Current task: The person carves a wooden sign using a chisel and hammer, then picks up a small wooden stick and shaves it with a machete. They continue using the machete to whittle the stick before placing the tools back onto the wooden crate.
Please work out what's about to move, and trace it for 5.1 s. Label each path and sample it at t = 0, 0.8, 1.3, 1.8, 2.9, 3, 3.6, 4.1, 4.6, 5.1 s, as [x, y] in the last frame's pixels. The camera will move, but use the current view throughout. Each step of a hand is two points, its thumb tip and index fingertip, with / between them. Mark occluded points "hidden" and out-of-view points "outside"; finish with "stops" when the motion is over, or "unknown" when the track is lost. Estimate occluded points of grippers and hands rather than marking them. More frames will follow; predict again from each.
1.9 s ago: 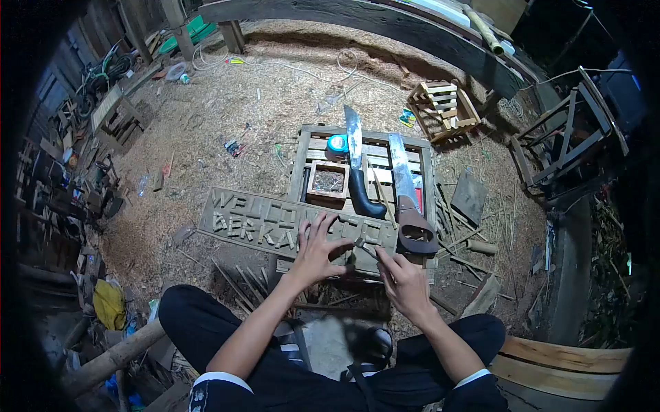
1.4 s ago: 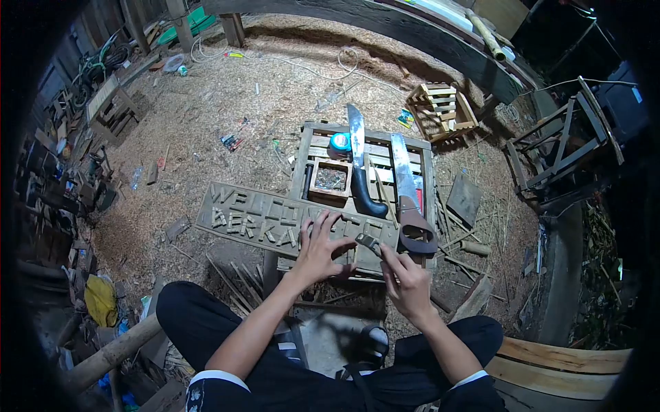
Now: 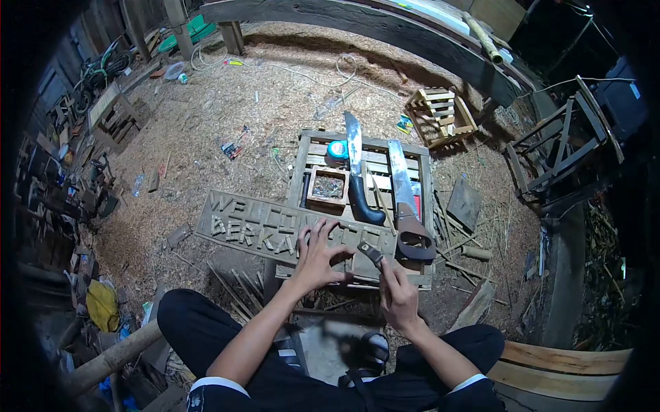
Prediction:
right hand: [380, 277]/[380, 254] [380, 278]/[378, 256] [383, 276]/[387, 251] [379, 281]/[381, 255] [387, 270]/[395, 247] [375, 280]/[377, 259] [377, 279]/[380, 262] [374, 279]/[377, 263] [373, 279]/[376, 263] [379, 276]/[383, 259]

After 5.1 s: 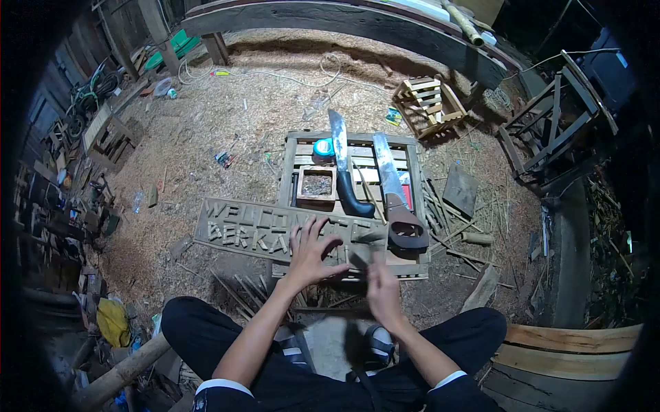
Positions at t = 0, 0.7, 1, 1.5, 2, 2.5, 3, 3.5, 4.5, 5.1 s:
small hammer with wooden handle: [375, 252] [381, 248] [365, 257] [380, 251] [376, 252] [364, 258] [376, 254] [363, 259] stops
left hand: [346, 265]/[339, 239] [345, 267]/[341, 237] [346, 266]/[333, 226] [346, 267]/[344, 242] stops
right hand: [372, 267]/[374, 251] [378, 270]/[384, 244] [368, 275]/[370, 249] [385, 262]/[386, 247] [380, 265]/[379, 251] [370, 270]/[372, 249] [374, 271]/[380, 252] [366, 271]/[369, 251] stops

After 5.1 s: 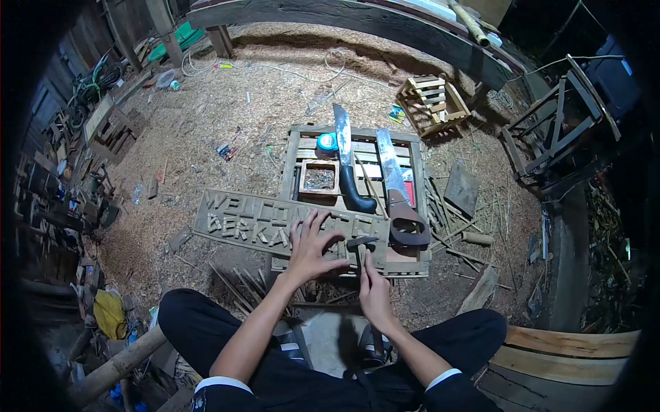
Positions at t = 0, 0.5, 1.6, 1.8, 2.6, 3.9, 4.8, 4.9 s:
small hammer with wooden handle: [363, 254] [369, 250] [358, 253] [374, 244] [393, 244] [362, 254] [380, 251] [376, 253]
right hand: [366, 267]/[368, 247] [371, 266]/[377, 243] [370, 272]/[371, 243] [371, 267]/[374, 239] [388, 261]/[394, 243] [364, 271]/[368, 248] [369, 270]/[374, 249] [369, 272]/[379, 248]

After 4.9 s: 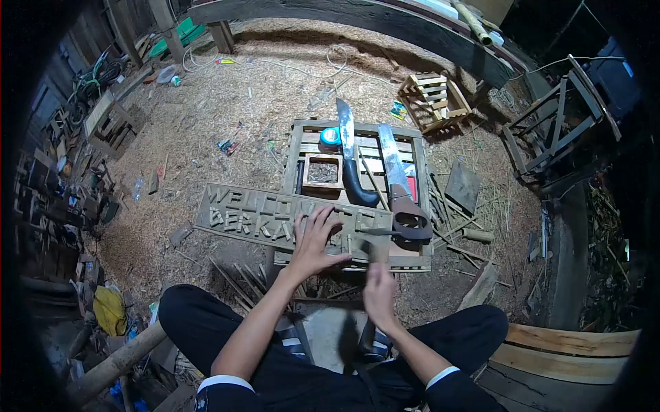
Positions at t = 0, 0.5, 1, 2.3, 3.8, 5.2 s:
small hammer with wooden handle: [379, 247] [365, 247] [380, 248] [362, 249] [371, 232] [373, 231]
right hand: [372, 266]/[383, 242] [369, 264]/[377, 241] [367, 266]/[379, 245] [372, 268]/[368, 239] [376, 251]/[380, 228] [376, 250]/[380, 228]

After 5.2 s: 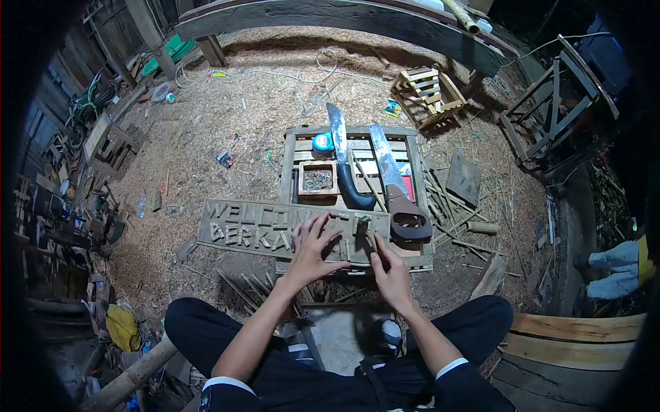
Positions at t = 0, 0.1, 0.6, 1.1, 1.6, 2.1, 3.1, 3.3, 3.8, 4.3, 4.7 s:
small hammer with wooden handle: [369, 235] [371, 233] [365, 221] [378, 196] [367, 184] [366, 174] [360, 165] stops
left hand: [346, 264]/[343, 233] [340, 258]/[332, 225] [312, 241]/[311, 222] [331, 238]/[331, 222] [334, 225]/[335, 209] [337, 201]/[336, 185] [321, 187]/[316, 177] [321, 184]/[318, 176] [320, 181]/[319, 175] [317, 173]/[313, 165] [311, 178]/[306, 172]
right hand: [374, 253]/[377, 231] [375, 251]/[379, 228] [376, 244]/[381, 219] [389, 222]/[385, 196] [376, 208]/[372, 189] [371, 196]/[368, 182] [359, 188]/[360, 174] stops

